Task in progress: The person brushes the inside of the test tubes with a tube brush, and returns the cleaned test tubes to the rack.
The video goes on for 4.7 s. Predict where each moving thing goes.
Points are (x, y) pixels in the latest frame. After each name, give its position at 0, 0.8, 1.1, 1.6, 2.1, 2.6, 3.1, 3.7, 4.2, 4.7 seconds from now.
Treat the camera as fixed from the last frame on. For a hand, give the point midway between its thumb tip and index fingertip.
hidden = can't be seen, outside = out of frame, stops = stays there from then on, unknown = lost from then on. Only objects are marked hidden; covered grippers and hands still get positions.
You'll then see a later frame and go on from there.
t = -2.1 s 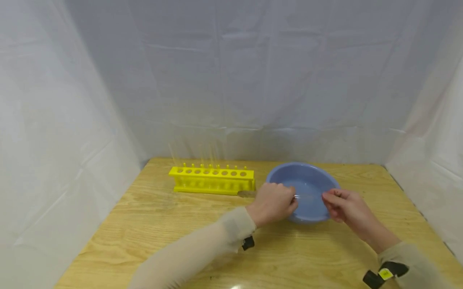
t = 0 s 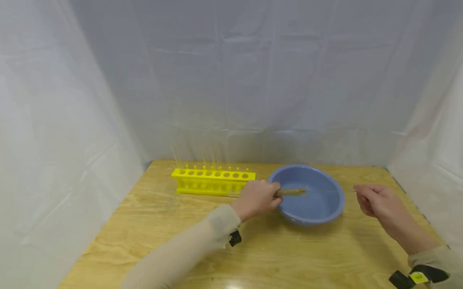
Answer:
wire tube brush with brown bristles: (310, 191) (329, 193) (328, 191) (300, 192) (292, 194) (293, 195) (295, 196) (314, 191) (323, 191) (317, 188)
clear glass test tube: (262, 193) (263, 194) (262, 193) (271, 194) (273, 193) (273, 193) (276, 195) (267, 192) (263, 193) (260, 192)
left hand: (270, 196) (270, 197) (270, 195) (279, 196) (279, 195) (279, 196) (280, 197) (273, 195) (270, 195) (269, 195)
right hand: (351, 193) (374, 195) (367, 193) (331, 194) (307, 196) (316, 198) (323, 198) (358, 194) (364, 194) (356, 192)

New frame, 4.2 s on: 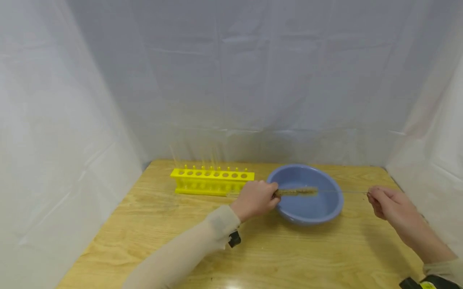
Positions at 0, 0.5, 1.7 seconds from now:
wire tube brush with brown bristles: (320, 191) (315, 188) (290, 194)
right hand: (361, 194) (353, 191) (307, 198)

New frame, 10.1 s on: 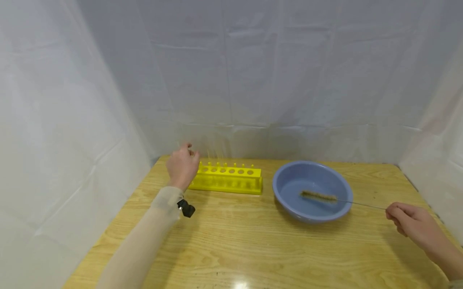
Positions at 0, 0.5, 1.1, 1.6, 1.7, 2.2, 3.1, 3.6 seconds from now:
clear glass test tube: (208, 150) (208, 150) (208, 150) (208, 150) (208, 150) (208, 150) (203, 142) hidden
left hand: (191, 148) (189, 146) (185, 143) (195, 148) (198, 147) (208, 148) (202, 138) unknown

